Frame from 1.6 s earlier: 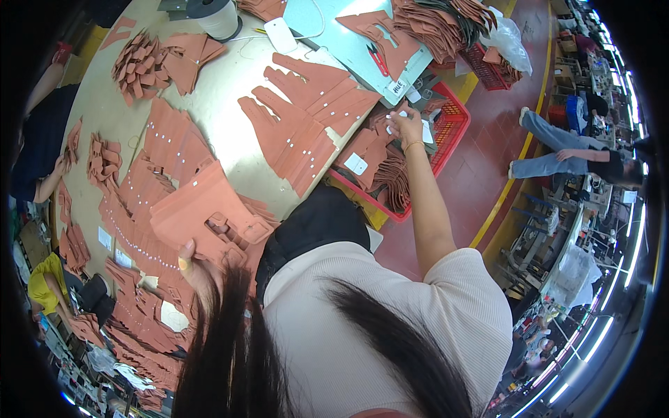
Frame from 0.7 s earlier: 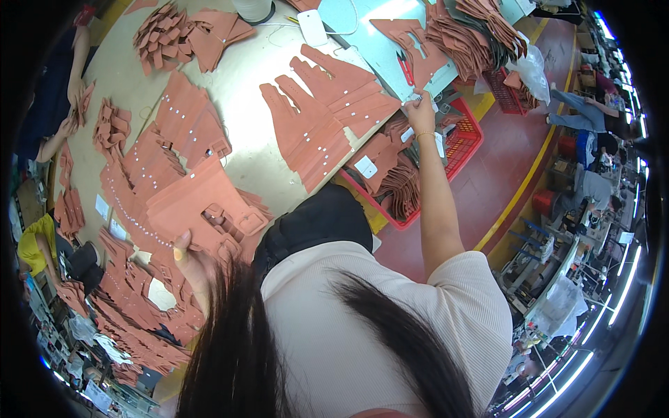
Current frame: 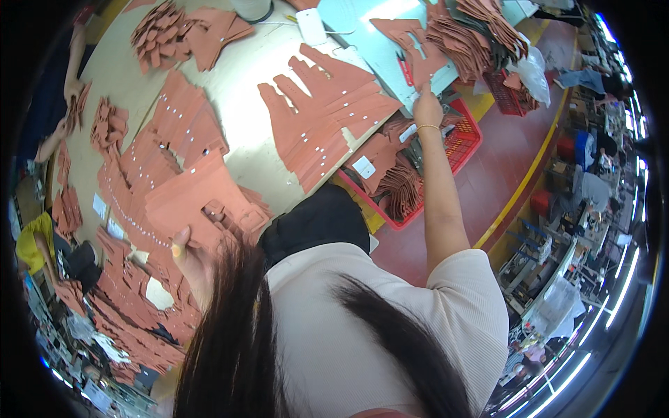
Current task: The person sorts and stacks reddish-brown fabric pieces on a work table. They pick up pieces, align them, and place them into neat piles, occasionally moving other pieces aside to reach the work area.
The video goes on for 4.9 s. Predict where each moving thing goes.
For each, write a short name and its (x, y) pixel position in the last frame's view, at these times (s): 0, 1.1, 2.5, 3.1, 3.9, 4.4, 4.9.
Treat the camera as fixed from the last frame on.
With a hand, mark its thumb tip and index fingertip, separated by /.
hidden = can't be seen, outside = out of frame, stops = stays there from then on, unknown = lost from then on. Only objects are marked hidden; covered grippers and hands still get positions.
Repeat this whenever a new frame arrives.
stack of reddish-brown fabric pieces with buckles: (203, 207) (220, 204) (236, 193) (194, 202) (193, 210) (193, 208) (194, 205)
left hand: (186, 230)/(193, 206) (201, 217)/(213, 200) (240, 189)/(245, 183) (207, 215)/(204, 190) (191, 220)/(192, 194) (175, 224)/(185, 188) (174, 221)/(186, 187)
right hand: (422, 95)/(422, 88) (300, 128)/(300, 114) (248, 207)/(243, 178) (222, 224)/(199, 191) (221, 202)/(206, 168) (216, 195)/(203, 159) (216, 190)/(201, 169)

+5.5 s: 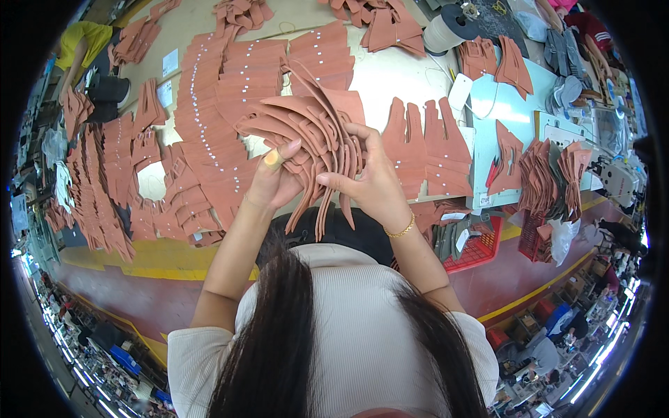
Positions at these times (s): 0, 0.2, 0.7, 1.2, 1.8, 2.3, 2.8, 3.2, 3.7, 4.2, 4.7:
stack of reddish-brown fabric pieces with buckles: (309, 141) (310, 143) (305, 145) (304, 145) (309, 140) (254, 158) (227, 176) (256, 167) (266, 154) (239, 171) (238, 179)
small stack of reddish-brown fabric pieces with buckles: hidden hidden hidden hidden hidden (351, 127) (316, 202) (316, 202) (316, 202) (316, 202) (311, 160)
left hand: (294, 140)/(314, 119) (292, 135)/(318, 118) (281, 126)/(324, 116) (282, 127)/(325, 114) (276, 127)/(316, 109) (221, 149)/(267, 123) (198, 185)/(225, 146) (232, 176)/(278, 141) (249, 155)/(291, 131) (218, 160)/(257, 147) (237, 171)/(250, 156)
right hand: (328, 171)/(349, 126) (344, 164)/(354, 119) (354, 160)/(359, 115) (353, 159)/(359, 115) (348, 154)/(357, 115) (363, 155)/(361, 123) (265, 183)/(270, 139) (300, 152)/(302, 121) (291, 165)/(310, 121) (352, 139)/(356, 106) (336, 134)/(345, 121)

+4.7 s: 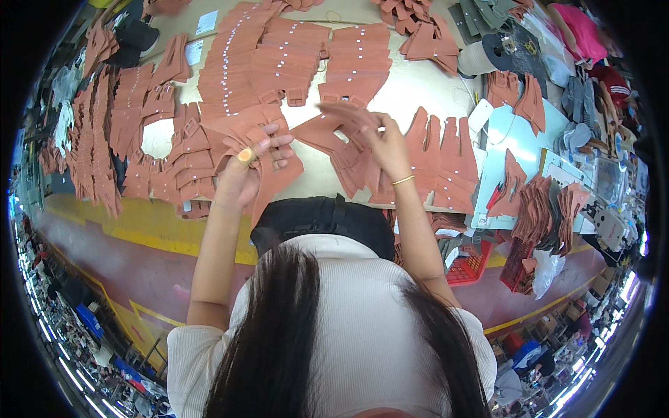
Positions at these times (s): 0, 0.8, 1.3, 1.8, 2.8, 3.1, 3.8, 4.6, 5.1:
stack of reddish-brown fabric pieces with buckles: (259, 148) (332, 138) (354, 177) (362, 156) (423, 100) (424, 97) (423, 88) stops
small stack of reddish-brown fabric pieces with buckles: (339, 144) (347, 134) (352, 129) (352, 129) (352, 129) (352, 129) (352, 129) (337, 127) (344, 157)
left hand: (263, 138)/(277, 127) (321, 180)/(342, 155) (336, 200)/(352, 192) (383, 158)/(374, 162) (422, 91)/(422, 83) (420, 89)/(424, 69) (311, 106)/(310, 104) (331, 138)/(329, 132) (346, 153)/(342, 153)
right hand: (363, 127)/(373, 117) (376, 151)/(397, 90) (430, 158)/(361, 145) (394, 158)/(386, 146) (458, 108)/(458, 110) (460, 100)/(465, 98) (395, 117)/(400, 103) (355, 150)/(365, 120) (358, 154)/(369, 136)

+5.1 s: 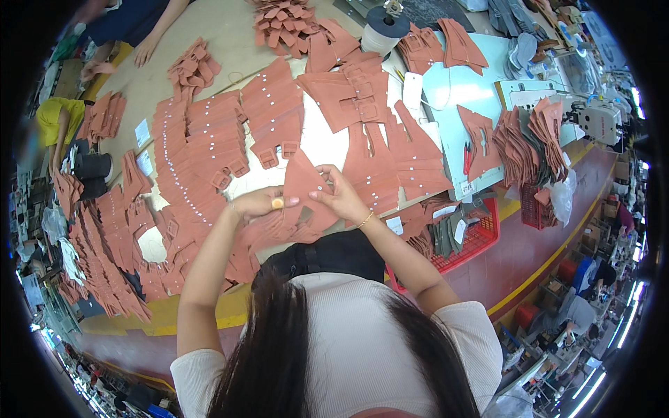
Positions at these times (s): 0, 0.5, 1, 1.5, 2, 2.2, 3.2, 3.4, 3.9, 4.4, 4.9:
small stack of reddish-brown fabric pieces with buckles: (300, 201) (299, 200) (298, 196) (295, 194) (302, 196) (304, 205) (314, 164) (338, 148) (351, 135) stops
left hand: (297, 199)/(299, 197) (296, 209)/(295, 207) (295, 199)/(295, 192) (298, 189)/(289, 188) (300, 194)/(300, 185) (291, 198)/(300, 193) (276, 152)/(306, 166) (283, 134)/(320, 149) (319, 136)/(319, 134) (322, 147)/(309, 137) (318, 154)/(319, 156)
right hand: (310, 193)/(313, 171) (315, 192)/(314, 174) (313, 179)/(314, 162) (311, 186)/(318, 174) (318, 187)/(323, 172) (318, 193)/(322, 171) (345, 158)/(342, 153) (370, 142)/(368, 137) (381, 131)/(383, 128) (380, 130)/(383, 125) (382, 128)/(385, 123)

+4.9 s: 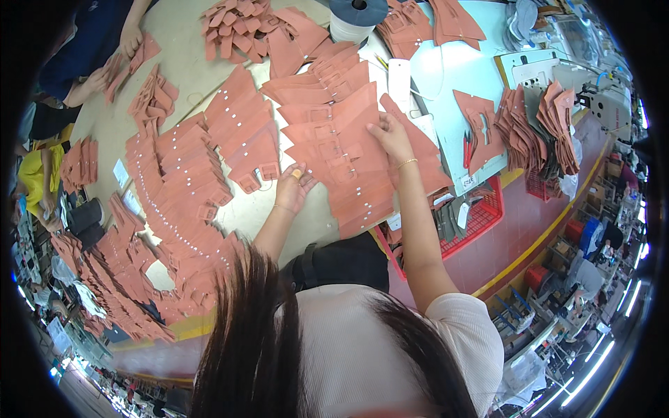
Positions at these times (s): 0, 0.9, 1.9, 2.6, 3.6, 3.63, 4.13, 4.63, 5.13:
rubber-banded bundle of reddish-brown strap pieces: (296, 40) (296, 40) (296, 40) (296, 41) (298, 46) (297, 45) (281, 27) (246, 221) (247, 248)
left hand: (301, 163)/(304, 164) (307, 167)/(310, 167) (292, 160)/(311, 167) (313, 182)/(314, 177) (280, 195)/(291, 191) (280, 196)/(292, 191) (273, 192)/(285, 188) (185, 185)/(230, 143) (184, 215)/(224, 181)
right hand: (369, 126)/(372, 117) (379, 155)/(385, 143) (391, 122)/(385, 115) (300, 54)/(302, 42) (291, 39)/(311, 22) (290, 38)/(309, 21) (277, 29)/outside (294, 292)/(270, 274) (314, 316)/(291, 292)

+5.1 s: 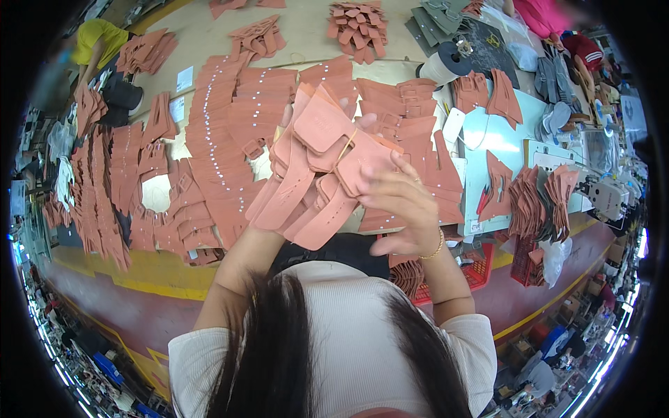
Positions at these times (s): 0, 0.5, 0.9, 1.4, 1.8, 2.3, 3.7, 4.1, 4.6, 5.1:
rubber-banded bundle of reddish-brown strap pieces: (324, 162) (315, 166) (315, 171) (325, 171) (319, 176) (327, 178) (318, 173) (326, 201) (325, 186) (321, 185)
left hand: (285, 107)/(346, 99) (286, 115)/(337, 102) (260, 126)/(322, 101) (293, 112)/(344, 98) (301, 118)/(341, 108) (308, 118)/(354, 108) (310, 118)/(344, 108) (284, 136)/(310, 148) (272, 160)/(304, 162) (306, 199)/(302, 164)
right hand: (361, 243)/(364, 199) (306, 213)/(312, 197) (348, 312)/(342, 306) (370, 240)/(386, 193) (378, 195)/(360, 162) (353, 192)/(366, 140) (347, 211)/(345, 171) (350, 213)/(355, 166) (348, 196)/(353, 167) (344, 192)/(348, 162)

